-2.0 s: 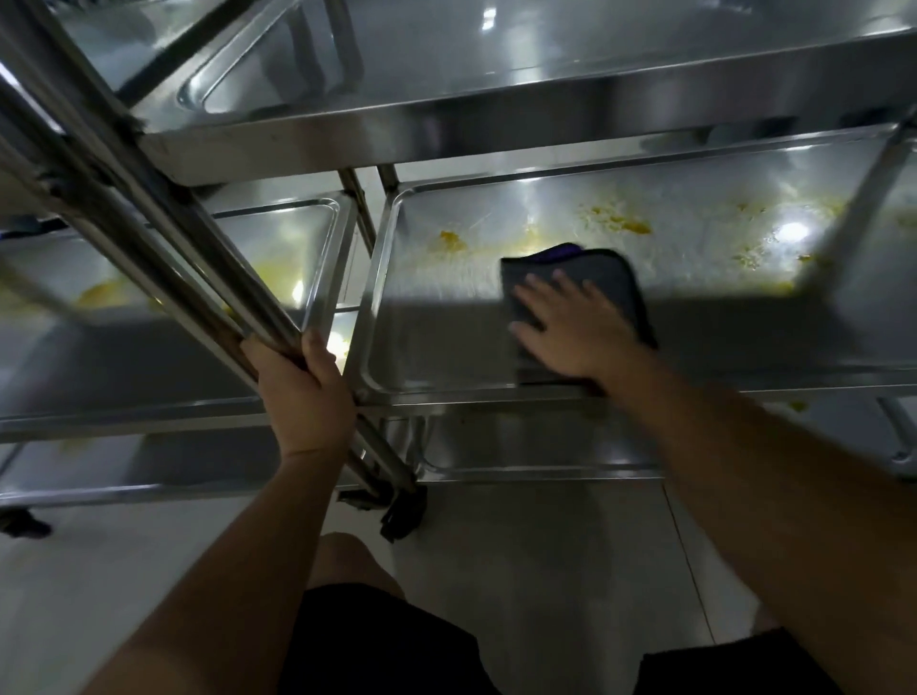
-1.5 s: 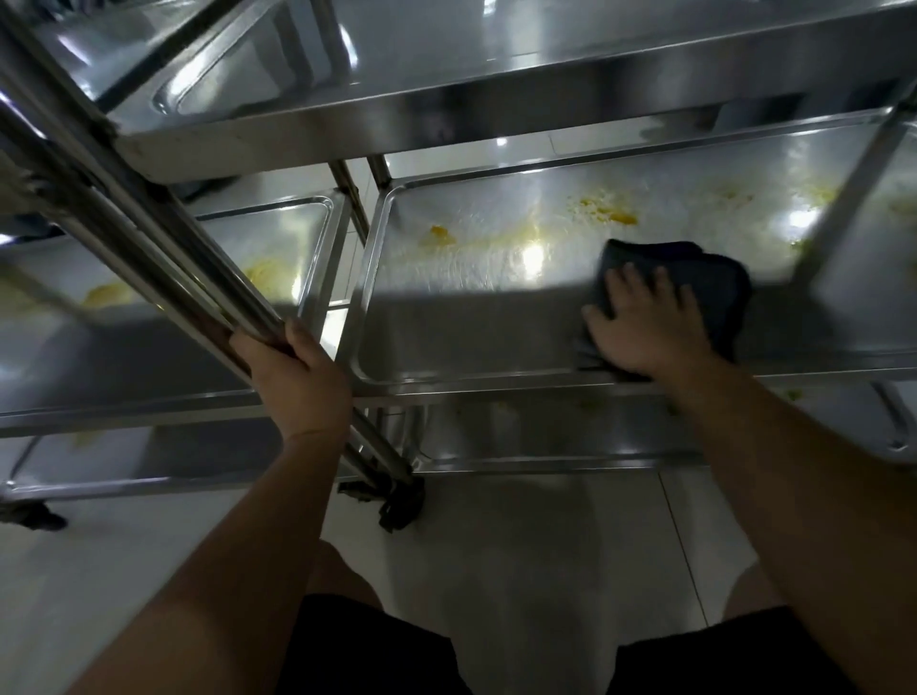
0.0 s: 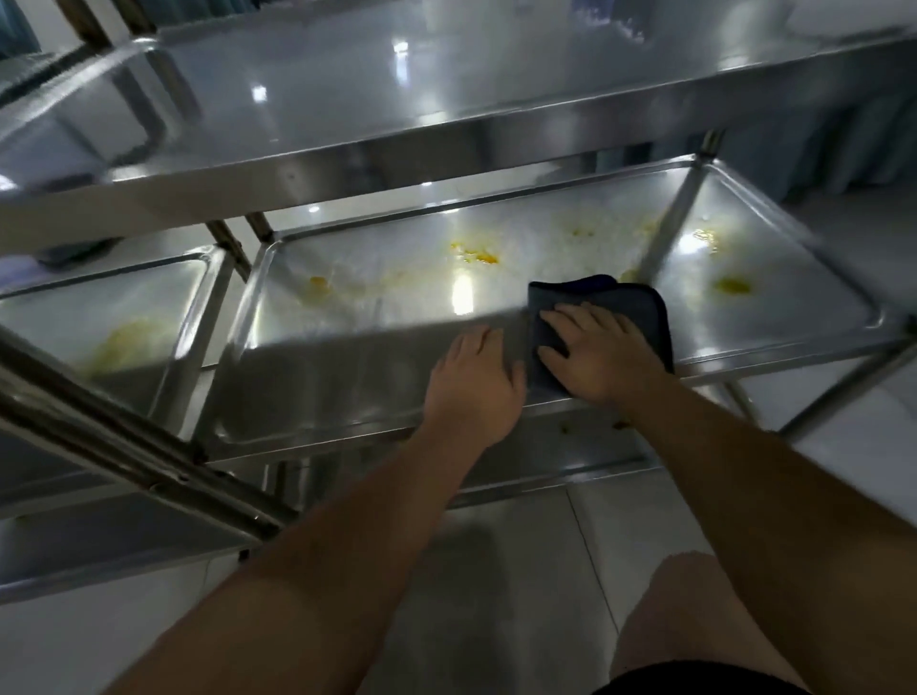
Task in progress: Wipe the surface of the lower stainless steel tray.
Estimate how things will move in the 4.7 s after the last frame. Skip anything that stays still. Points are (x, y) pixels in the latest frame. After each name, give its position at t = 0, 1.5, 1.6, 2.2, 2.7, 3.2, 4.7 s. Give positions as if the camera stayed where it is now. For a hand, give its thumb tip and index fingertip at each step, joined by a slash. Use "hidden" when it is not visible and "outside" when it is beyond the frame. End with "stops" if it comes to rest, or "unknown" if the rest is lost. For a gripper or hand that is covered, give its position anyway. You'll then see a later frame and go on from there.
dark grey cleaning cloth: (600, 332) (565, 291) (592, 281) (726, 297) (757, 307) (706, 319) (657, 372)
left hand: (515, 358)/(493, 325) (535, 343)/(513, 305) (536, 345)/(514, 308) stops
right hand: (540, 346)/(545, 312) (528, 303)/(513, 278) (552, 294)/(539, 267) (661, 288)/(668, 265) (688, 306)/(697, 274) (628, 323)/(650, 290) (610, 366)/(627, 368)

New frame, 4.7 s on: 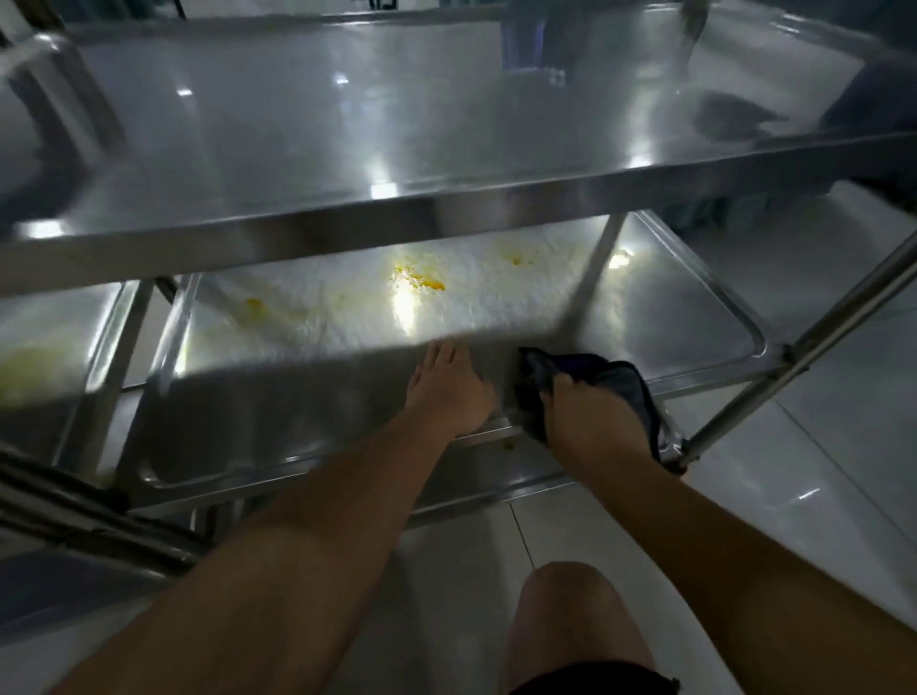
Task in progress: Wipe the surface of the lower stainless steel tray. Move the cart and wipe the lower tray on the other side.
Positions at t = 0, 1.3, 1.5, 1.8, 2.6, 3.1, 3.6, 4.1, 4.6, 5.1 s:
dark grey cleaning cloth: (590, 398) hidden hidden hidden outside outside outside outside outside outside

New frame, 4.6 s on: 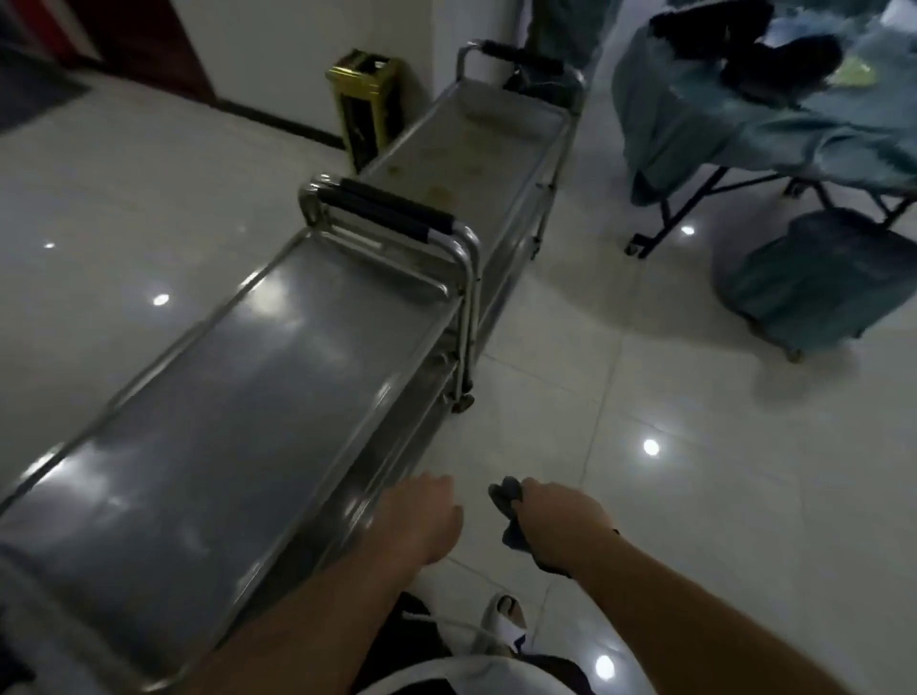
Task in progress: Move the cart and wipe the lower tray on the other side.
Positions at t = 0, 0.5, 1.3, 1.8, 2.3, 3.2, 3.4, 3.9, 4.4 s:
dark grey cleaning cloth: (524, 524) (436, 495) (380, 591) (293, 596) (241, 610) (309, 515) (321, 478) (223, 575) (318, 438)
left hand: (456, 500)/(445, 493) (389, 520)/(381, 523) (353, 672)/(346, 683) (306, 663)/(291, 669) (239, 664)/(237, 674) (225, 671)/(229, 676) (225, 670)/(228, 678) (226, 674)/(237, 675) (227, 673)/(242, 671)
right hand: (513, 531)/(527, 504) (424, 481)/(432, 474) (362, 601)/(362, 583) (290, 597)/(287, 582) (233, 598)/(233, 583) (290, 542)/(275, 521) (295, 500)/(289, 476) (203, 609)/(181, 596) (296, 456)/(303, 431)

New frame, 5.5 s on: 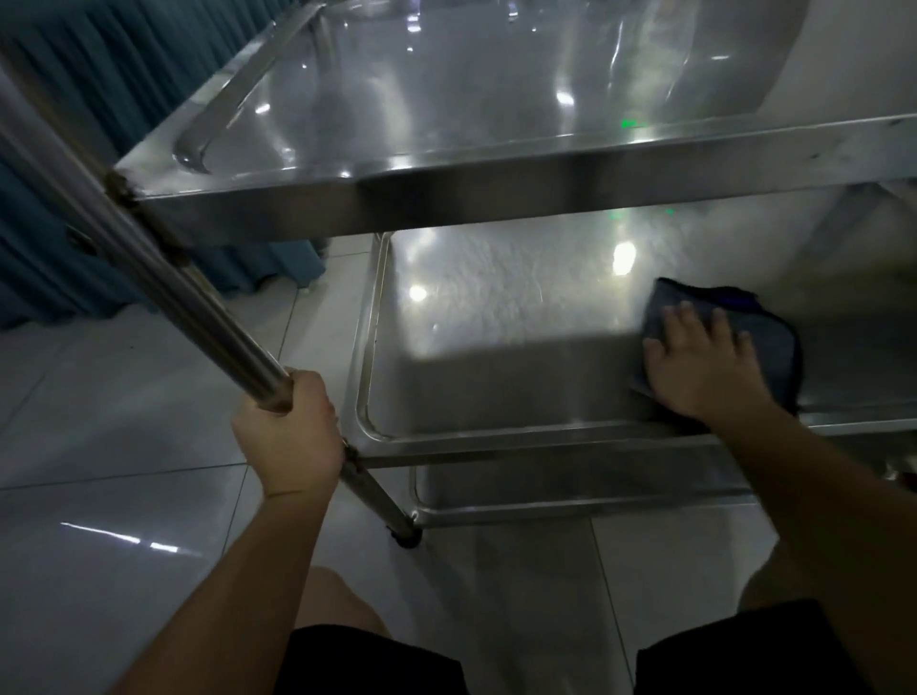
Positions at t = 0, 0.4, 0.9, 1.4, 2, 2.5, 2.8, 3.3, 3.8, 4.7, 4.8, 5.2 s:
dark grey cleaning cloth: (722, 351) (575, 329) (740, 351) (725, 358) (720, 362) (757, 350) outside (745, 315) outside (821, 235) (886, 245) outside
left hand: (308, 370)/(319, 382) (307, 380)/(308, 388) (300, 374)/(309, 389) (329, 402)/(315, 403) (641, 366)/(642, 345) (637, 357)/(621, 324) (637, 357)/(623, 322) (642, 361)/(624, 326) (651, 364)/(627, 324) (637, 366)/(626, 326) (635, 367)/(625, 328) (642, 364)/(626, 328)
right hand: (650, 340)/(670, 310) (526, 335)/(526, 301) (668, 342)/(683, 309) (651, 358)/(663, 318) (662, 355)/(665, 318) (706, 354)/(694, 313) (910, 325)/(889, 289) (698, 315)/(693, 280) (895, 253)/(902, 231) (773, 225)/(782, 206) (835, 235)/(843, 215) outside

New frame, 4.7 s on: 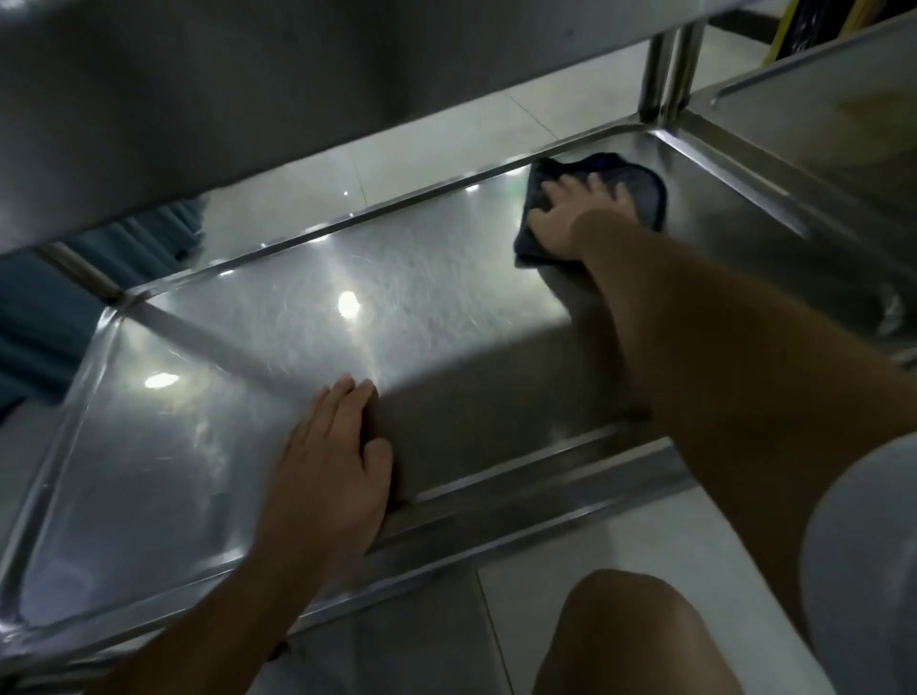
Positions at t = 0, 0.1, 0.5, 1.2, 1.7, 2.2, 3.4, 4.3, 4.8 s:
dark grey cleaning cloth: (590, 209) (654, 207) (798, 265) (620, 342) (682, 361) (608, 371) (622, 378) hidden hidden
right hand: (534, 211)/(549, 184) (597, 208)/(611, 181) (717, 263)/(735, 226) (556, 357)/(556, 308) (586, 363)/(609, 313) (530, 378)/(538, 326) (550, 387)/(553, 341) unknown

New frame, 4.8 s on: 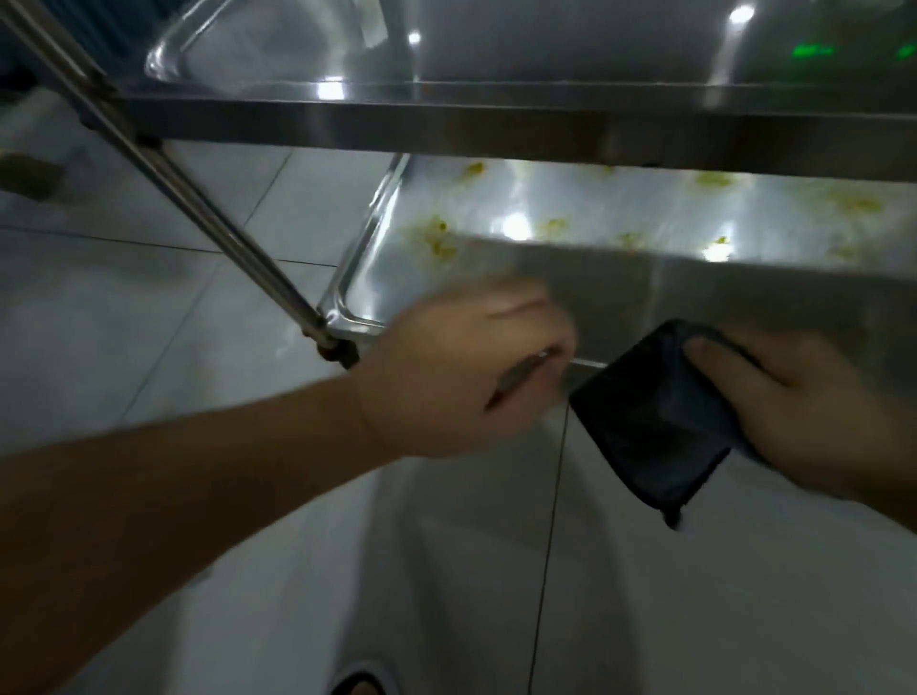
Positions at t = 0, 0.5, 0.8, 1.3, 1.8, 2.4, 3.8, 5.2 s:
dark grey cleaning cloth: hidden hidden (424, 295) (523, 287) (425, 253) (628, 317) (637, 327) (877, 363)

